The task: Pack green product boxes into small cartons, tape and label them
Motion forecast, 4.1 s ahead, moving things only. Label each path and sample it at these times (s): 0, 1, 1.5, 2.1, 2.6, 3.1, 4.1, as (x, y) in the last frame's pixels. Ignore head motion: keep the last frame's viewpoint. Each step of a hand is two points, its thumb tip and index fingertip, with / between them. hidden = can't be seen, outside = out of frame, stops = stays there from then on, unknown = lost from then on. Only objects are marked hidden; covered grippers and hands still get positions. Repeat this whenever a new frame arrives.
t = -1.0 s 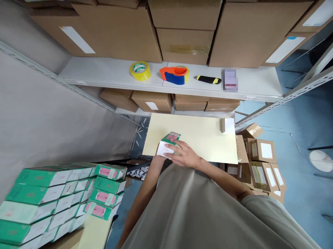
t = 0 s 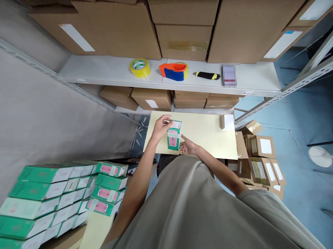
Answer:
green product box with pink picture: (174, 135) (166, 138) (155, 131) (154, 121) stops
left hand: (174, 122)/(172, 117) (160, 146)/(157, 147) (157, 138)/(154, 139) (148, 140)/(148, 140) (115, 190)/(115, 187) outside unknown
right hand: (182, 134)/(176, 145) (169, 124)/(171, 130) (152, 125)/(154, 123) (147, 134)/(147, 130) (129, 181)/(130, 177) outside outside

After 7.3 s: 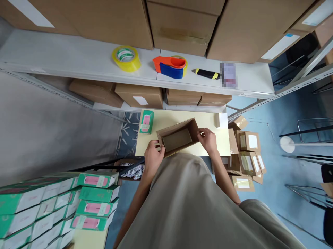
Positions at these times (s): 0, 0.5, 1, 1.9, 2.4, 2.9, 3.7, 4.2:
small brown cardboard carton: (178, 137) (177, 129) (178, 130) (177, 131) (175, 134) stops
left hand: (162, 145)/(159, 142) (170, 139)/(167, 131) (173, 133)/(160, 118) (164, 129)/(158, 126) (163, 133)/(158, 130) (161, 133)/(160, 131) (158, 133)/(166, 127) (161, 131)/(167, 125)
right hand: (198, 132)/(197, 131) (187, 140)/(188, 133) (189, 132)/(191, 128) (189, 128)/(192, 123) (189, 132)/(187, 127) (188, 132)/(186, 127) (188, 128)/(183, 133) unknown

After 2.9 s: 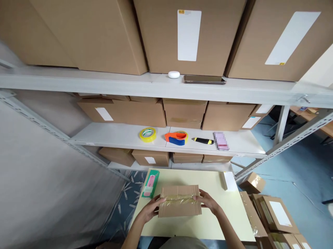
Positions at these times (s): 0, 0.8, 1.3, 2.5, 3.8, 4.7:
small brown cardboard carton: (180, 201) (185, 202) (185, 203) (185, 207) (178, 206) (177, 199)
orange and blue tape dispenser: (176, 138) (176, 138) (176, 138) (176, 138) (178, 144) (188, 214)
left hand: (166, 199)/(166, 195) (164, 198)/(172, 190) (167, 197)/(173, 187) (171, 195)/(167, 192) (165, 179)/(168, 173) (177, 221)/(180, 209)
right hand: (195, 198)/(193, 190) (194, 192)/(189, 197) unknown

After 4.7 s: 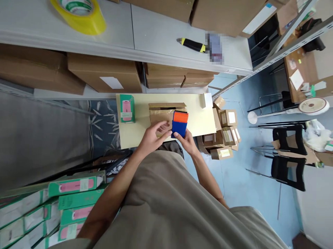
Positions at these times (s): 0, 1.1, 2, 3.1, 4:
small brown cardboard carton: (164, 116) (164, 116) (164, 116) hidden (168, 122)
orange and blue tape dispenser: (180, 124) (178, 125) (175, 113) (176, 117) (205, 114)
left hand: (171, 130)/(170, 123) (148, 114)/(147, 118) (134, 111)/(133, 117) unknown
right hand: (174, 132)/(173, 129) (177, 130)/(187, 131) (172, 115)/(182, 116) (171, 122)/(182, 120) (203, 116)/(210, 120)

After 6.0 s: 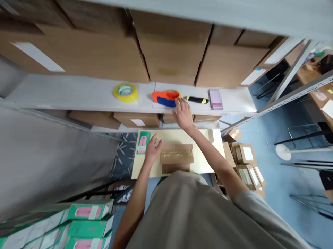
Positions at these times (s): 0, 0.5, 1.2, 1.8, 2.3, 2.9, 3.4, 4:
small brown cardboard carton: (176, 157) (177, 156) (182, 145) (182, 150) (183, 152) (183, 153) (186, 155) (149, 202)
left hand: (163, 139)/(159, 135) (174, 155)/(164, 156) (166, 164)/(164, 153) (164, 150)/(162, 147) (173, 159)/(168, 158) (172, 160)/(169, 151) (171, 166)/(165, 156) (142, 217)/(129, 207)
right hand: (174, 113)/(176, 101) (185, 155)/(192, 151) (197, 154)/(197, 149) (197, 146)/(196, 147) (197, 152)/(196, 153) (194, 151)/(196, 147) (202, 148)/(205, 156) (168, 179)/(173, 170)

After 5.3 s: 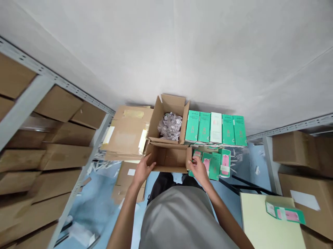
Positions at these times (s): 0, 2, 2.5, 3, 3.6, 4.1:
small brown cardboard carton: (168, 158) (161, 161) (164, 158) (161, 162) stops
piece of clear bubble wrap: hidden (169, 127) (173, 130) (171, 153) (167, 144) (166, 144)
left hand: (155, 162)/(153, 154) (152, 154)/(158, 141) (152, 154)/(156, 141) (161, 157)/(165, 151) (156, 143)/(158, 145) (151, 145)/(153, 141)
right hand: (190, 161)/(191, 161) (162, 132)/(165, 130) (169, 140)/(173, 142) (163, 162)/(170, 166) (176, 150)/(177, 157) (176, 151)/(177, 150)

